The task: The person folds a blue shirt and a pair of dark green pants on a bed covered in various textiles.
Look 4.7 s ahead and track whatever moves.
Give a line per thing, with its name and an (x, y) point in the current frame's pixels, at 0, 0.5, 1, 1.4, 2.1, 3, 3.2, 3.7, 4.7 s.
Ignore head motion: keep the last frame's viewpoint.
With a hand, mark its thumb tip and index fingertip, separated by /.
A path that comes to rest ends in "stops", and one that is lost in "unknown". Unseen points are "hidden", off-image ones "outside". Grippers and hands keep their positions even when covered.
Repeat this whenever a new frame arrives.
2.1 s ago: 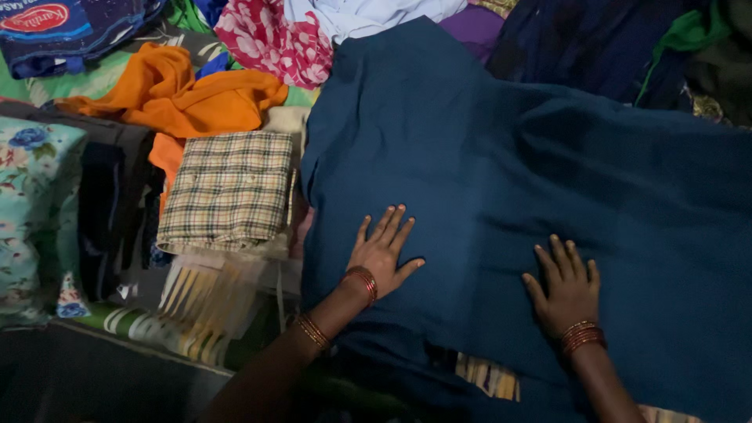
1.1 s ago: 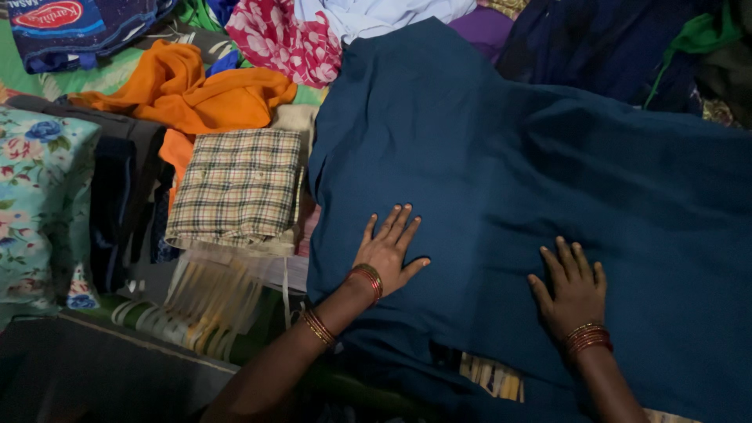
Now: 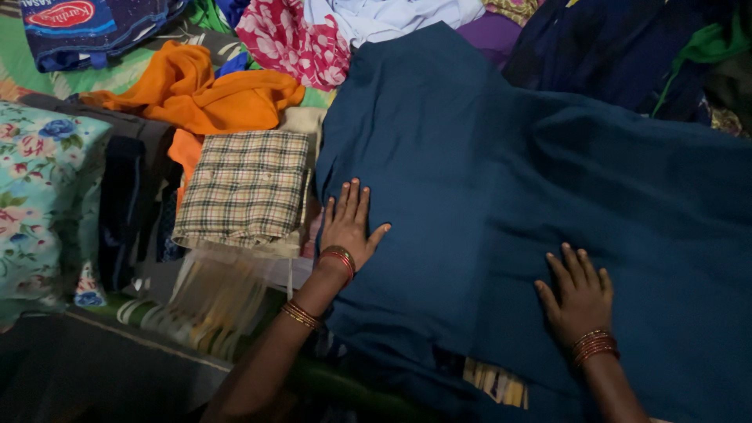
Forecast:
left hand: (388, 224)/(363, 185) (388, 224)/(363, 186) (389, 223)/(364, 184) (388, 222)/(363, 184) (389, 223)/(364, 185) (390, 222)/(365, 184) (389, 222)/(365, 184) (389, 223)/(365, 184) (458, 293)/(451, 243)

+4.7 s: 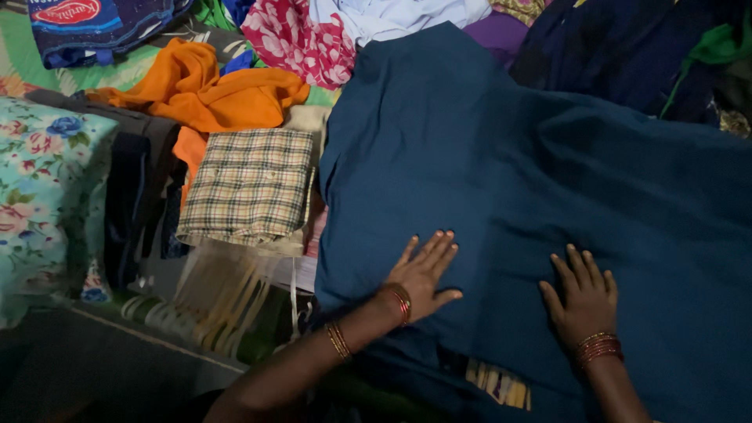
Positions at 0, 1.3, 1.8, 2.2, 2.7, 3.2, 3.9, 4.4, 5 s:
left hand: (461, 294)/(454, 245) (395, 225)/(375, 188) stops

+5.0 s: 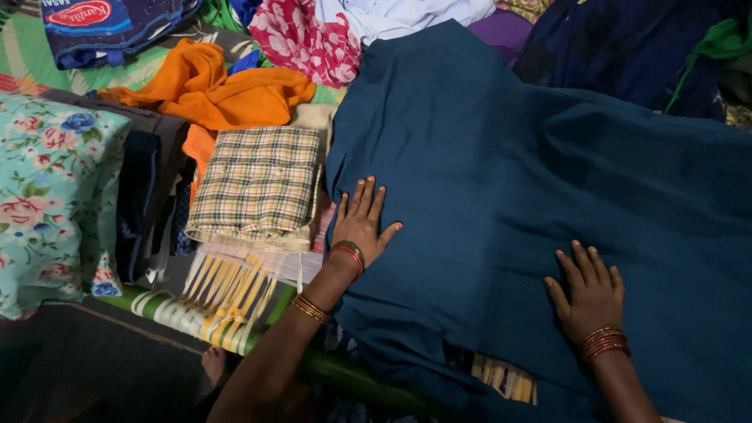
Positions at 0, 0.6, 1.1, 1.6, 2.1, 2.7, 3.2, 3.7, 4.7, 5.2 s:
left hand: (400, 223)/(381, 186) (400, 223)/(380, 186) (446, 261)/(431, 214) (411, 237)/(394, 197) (399, 225)/(380, 187) (399, 225)/(380, 187) (399, 226)/(380, 187) (395, 226)/(378, 185) (602, 305)/(598, 246) (438, 183)/(417, 146)
right hand: (548, 280)/(560, 250) (547, 281)/(559, 251) (545, 280)/(557, 251) (547, 283)/(558, 252) (548, 282)/(560, 253) (547, 281)/(559, 252) (464, 262)/(481, 224) (506, 237)/(532, 202) unknown

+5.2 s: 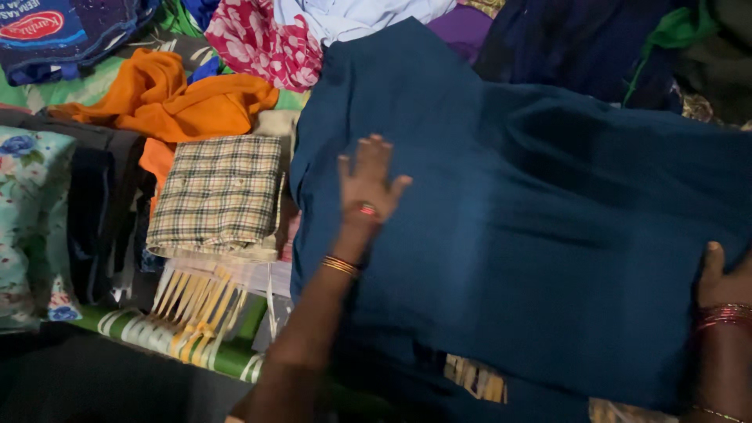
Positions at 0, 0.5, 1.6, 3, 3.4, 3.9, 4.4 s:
dark teal-blue long-sleeved shirt: (512, 220) (512, 220) (512, 220) (522, 219) (525, 188) (523, 193) (512, 186)
left hand: (410, 179)/(387, 142) (378, 173)/(356, 139) (383, 213)/(369, 172) (354, 304)/(350, 297) (370, 178)/(370, 174) (354, 193)/(335, 167) (335, 187)/(323, 185)

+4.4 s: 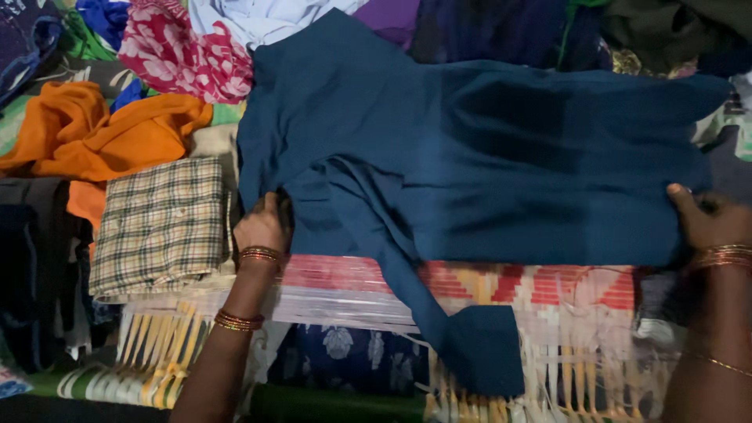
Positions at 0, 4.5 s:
dark teal-blue long-sleeved shirt: (463, 165) (437, 162)
left hand: (285, 202)/(273, 203) (288, 262)/(278, 240)
right hand: (674, 197)/(696, 209) (573, 230)/(596, 213)

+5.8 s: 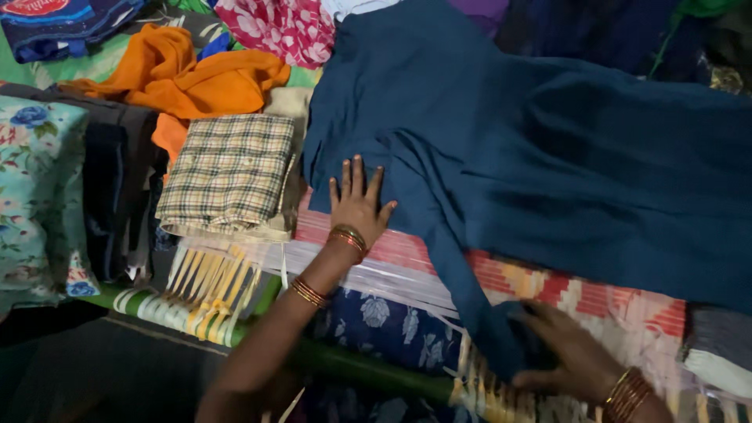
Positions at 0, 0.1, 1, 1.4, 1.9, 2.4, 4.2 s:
left hand: (394, 203)/(378, 165) (394, 202)/(381, 167) (396, 203)/(383, 169) (396, 203)/(383, 170) (397, 203)/(384, 169) (398, 204)/(385, 170) (370, 204)/(378, 187)
right hand: (515, 373)/(508, 304) (510, 394)/(499, 309) (536, 325)/(540, 303) (538, 328)/(545, 308) (684, 287)/(693, 287) (655, 257)/(665, 271) (750, 243)/outside

